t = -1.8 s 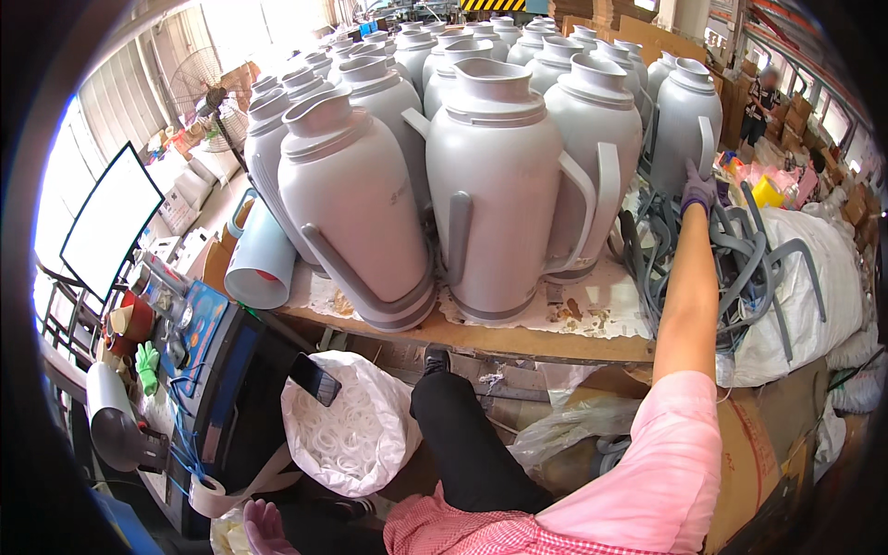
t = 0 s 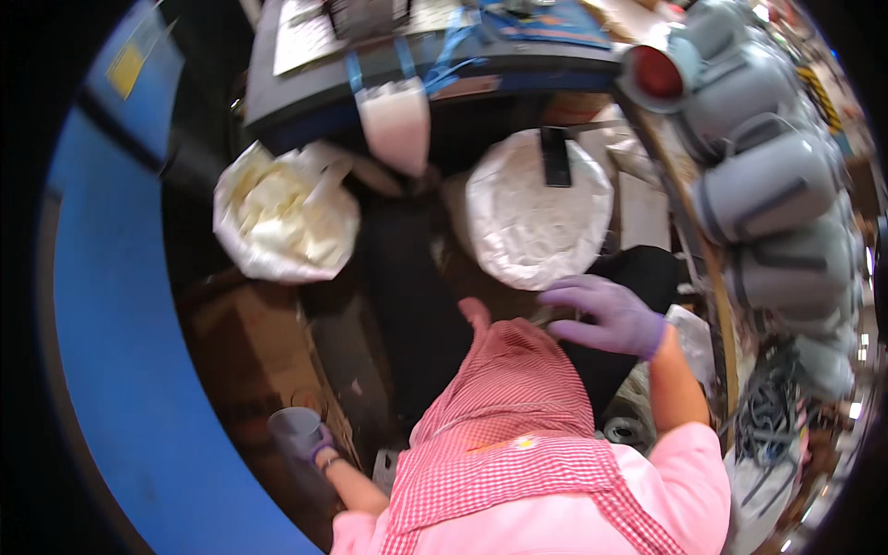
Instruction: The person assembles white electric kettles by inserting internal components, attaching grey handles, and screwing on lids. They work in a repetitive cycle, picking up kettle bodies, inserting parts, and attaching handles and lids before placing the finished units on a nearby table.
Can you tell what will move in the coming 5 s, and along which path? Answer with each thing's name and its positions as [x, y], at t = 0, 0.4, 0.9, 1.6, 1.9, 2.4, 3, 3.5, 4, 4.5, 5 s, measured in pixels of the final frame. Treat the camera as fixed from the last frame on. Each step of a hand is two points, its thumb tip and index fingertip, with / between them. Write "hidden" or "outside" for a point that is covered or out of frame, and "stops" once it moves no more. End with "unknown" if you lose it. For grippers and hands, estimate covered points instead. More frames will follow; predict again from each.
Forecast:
white kettle body: [298, 436] [397, 306] [647, 364] [612, 341] [518, 284] [471, 282] [572, 290] [559, 269] [577, 274] [562, 255] [509, 287]
white plastic sprue stick: hidden hidden [680, 287] [778, 227] hidden hidden hidden hidden hidden hidden hidden
translucent white sealing ring: hidden hidden hidden hidden hidden hidden [606, 274] [582, 297] hidden hidden hidden
left hand: [297, 442]/[300, 426] [308, 397]/[339, 341] [628, 319]/[649, 255] [630, 313]/[624, 252] [473, 345]/[435, 197] [470, 337]/[413, 231] [574, 350]/[590, 268] [598, 317]/[607, 249] [585, 313]/[587, 243] [500, 356]/[456, 254] [491, 367]/[437, 313]
right hand: [561, 333]/[550, 299] [502, 281]/[467, 268] [678, 318]/[686, 260] [813, 219]/[817, 206] [735, 39]/[730, 30] [566, 210]/[570, 208] [617, 308]/[616, 290] [588, 315]/[576, 300] [604, 365]/[590, 322] [661, 193]/[642, 178] [409, 124]/[397, 111]

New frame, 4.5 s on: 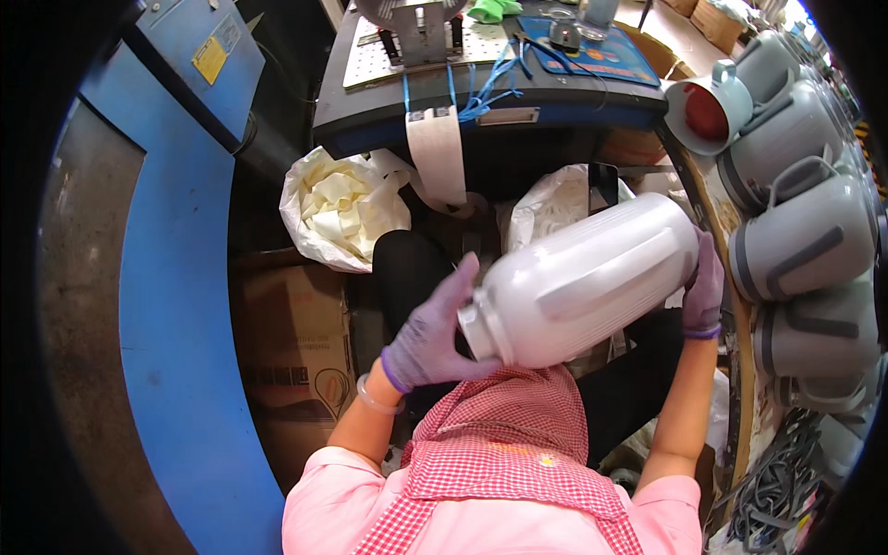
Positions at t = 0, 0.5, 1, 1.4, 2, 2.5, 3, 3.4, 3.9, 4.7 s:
white kettle body: [580, 282] [534, 306] [533, 301] [513, 314] [472, 314] [466, 314] [464, 313] [467, 312] [480, 317] [671, 16]
white kettle body: [409, 8] [409, 8] [409, 8] [409, 8] [409, 8] [409, 8] [409, 8] [409, 8] [409, 8] outside
shiny label sticker: hidden hidden [426, 138] [445, 222] [550, 253] [564, 246] [528, 245] [531, 243] [552, 265] hidden
left hand: [499, 363]/[475, 260] [501, 379]/[466, 318] [500, 378]/[470, 317] [485, 376]/[452, 314] [440, 400]/[395, 374] [439, 396]/[391, 375] [443, 397]/[393, 366] [442, 397]/[392, 370] [436, 398]/[399, 374] [375, 2]/[365, 1]
right hand: [694, 237]/[681, 220] [456, 141]/[447, 129] [432, 151]/[419, 129] [485, 224]/[483, 215] [582, 260]/[581, 265] [586, 252]/[575, 256] [559, 252]/[556, 259] [556, 254]/[559, 263] [549, 231]/[556, 229] [688, 126]/[695, 106]

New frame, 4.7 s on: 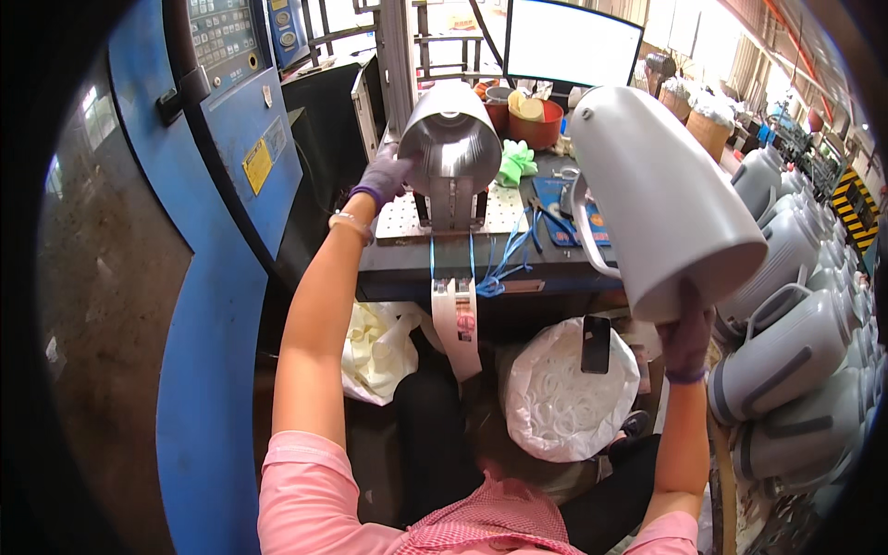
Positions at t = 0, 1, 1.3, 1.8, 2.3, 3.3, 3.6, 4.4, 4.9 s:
white kettle body: [663, 201] [446, 139] stops
white kettle body: [450, 136] [302, 328] [505, 391] [565, 489] [612, 506] [593, 503] [586, 521] [526, 497] [545, 533]
grey U-shaped carry handle: hidden hidden hidden hidden hidden hidden [649, 498] [561, 394] [601, 424]
left hand: [407, 153]/[398, 148] [371, 435]/[338, 403] [382, 468]/[393, 363] [445, 446]/[464, 355] [536, 496]/[552, 412] [541, 510]/[560, 439] [578, 537]/[600, 516] outside/[479, 502] [532, 499]/[551, 472]
right hand: [670, 294]/[677, 272] [504, 217]/[510, 188] [563, 437]/[548, 339] [721, 514]/[733, 504] [746, 551]/[754, 554] unknown

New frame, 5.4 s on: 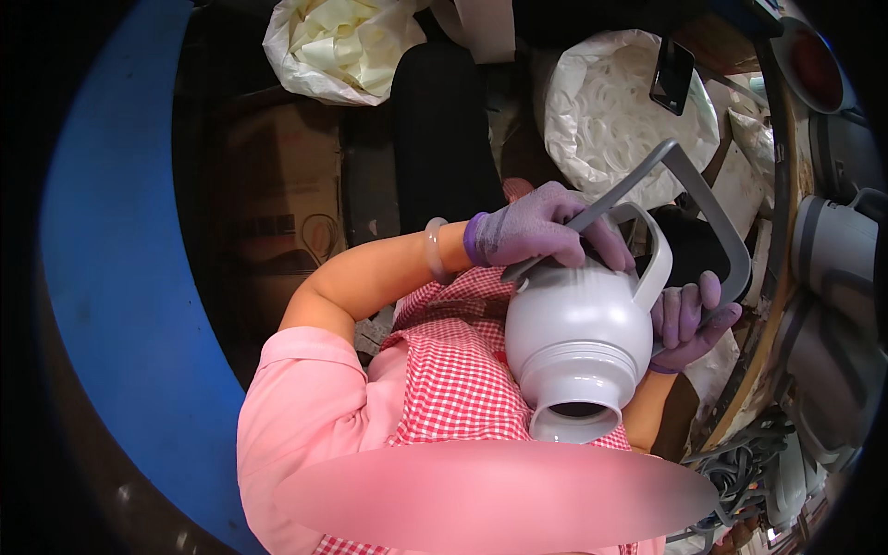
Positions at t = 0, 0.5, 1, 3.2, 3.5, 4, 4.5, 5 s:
white kettle body: [577, 330] [610, 315] [573, 184] [708, 288] [772, 305] [816, 397] [713, 447] [746, 411]
shiny label sticker: hidden hidden hidden hidden [812, 260] [849, 316] hidden hidden
grey U-shaped carry handle: [701, 187] [744, 214] [342, 232] [443, 185] [454, 286] hidden hidden [726, 307]
grey round kettle base: hidden hidden hidden [728, 320] [774, 293] [746, 244] [615, 378] [679, 403]
left hand: [578, 260]/[618, 263] [607, 282]/[628, 197] [386, 83]/[399, 29] [421, 70]/[479, 67] [439, 59]/[530, 30] unknown
right hand: [741, 307]/[708, 307] [763, 319]/[755, 264] [633, 362]/[628, 363] [685, 419]/[752, 395] [762, 403]/[782, 349] [726, 350]/[774, 308] [654, 377]/[670, 313] [707, 502]/[729, 435]

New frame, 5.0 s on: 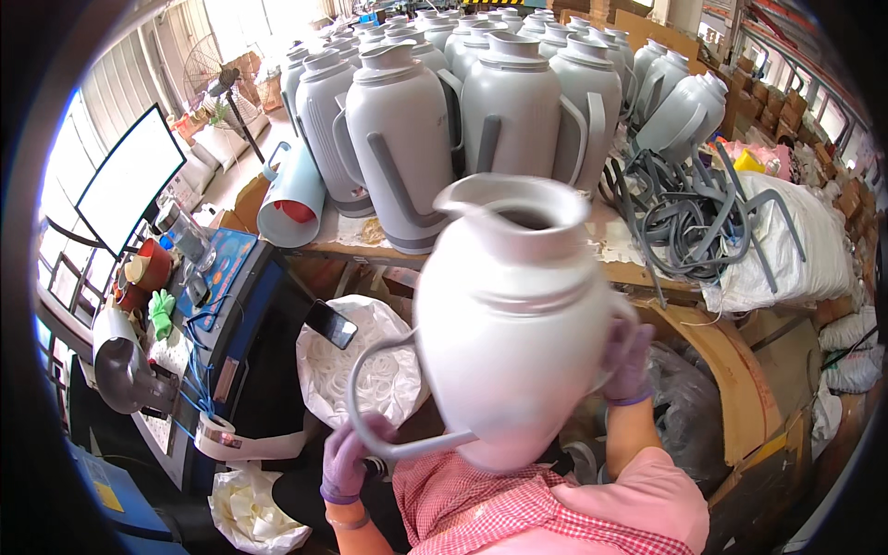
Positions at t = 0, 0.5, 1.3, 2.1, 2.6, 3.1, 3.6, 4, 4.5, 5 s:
white kettle body: [513, 322] [654, 209] [629, 175] stops
grey U-shaped carry handle: [364, 409] [595, 244] [615, 240] stops
grey round kettle base: [531, 384] [578, 309] [591, 249] stops
left hand: [352, 431]/[371, 411] [408, 424]/[391, 376] outside outside outside outside outside outside outside outside
right hand: [634, 327]/[569, 313] [745, 273]/[727, 238] [550, 304]/[554, 269] [400, 431]/[399, 418] [388, 395]/[380, 394] [362, 349]/[360, 339] [387, 421]/[378, 413] [382, 430]/[370, 422] [373, 441]/[360, 431] [367, 444]/[352, 438]

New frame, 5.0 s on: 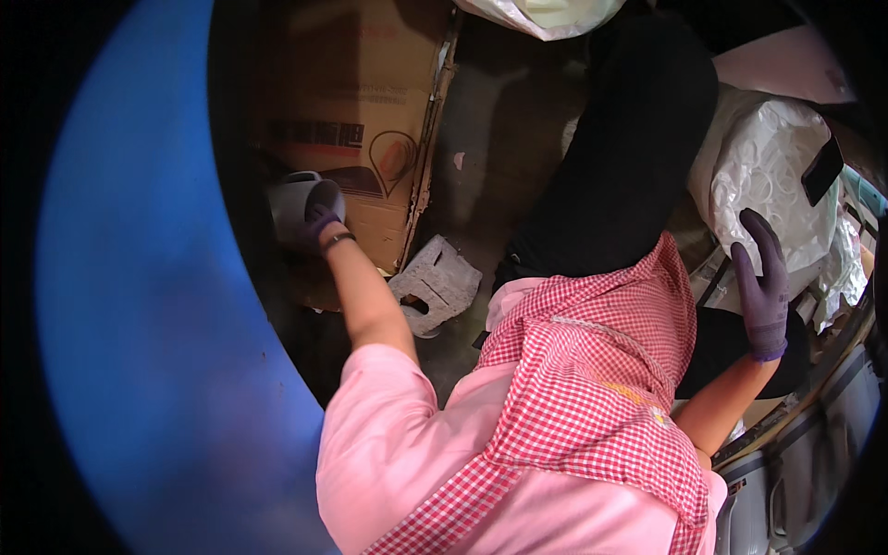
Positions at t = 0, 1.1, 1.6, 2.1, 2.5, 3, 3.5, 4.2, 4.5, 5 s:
white kettle body: [302, 208] [766, 429] [755, 434] [774, 464] [808, 371] [805, 337] [832, 348] [834, 372] [850, 375] [785, 235]
translucent white sealing ring: hidden hidden hidden hidden hidden [771, 172] [833, 398] hidden hidden hidden
left hand: [289, 214]/[298, 208] [777, 465]/[846, 397] [770, 466]/[831, 406] [731, 487]/[829, 441] [746, 436]/[856, 315] [762, 377]/[844, 307] [802, 382]/[863, 377] [787, 418]/[846, 413] unknown

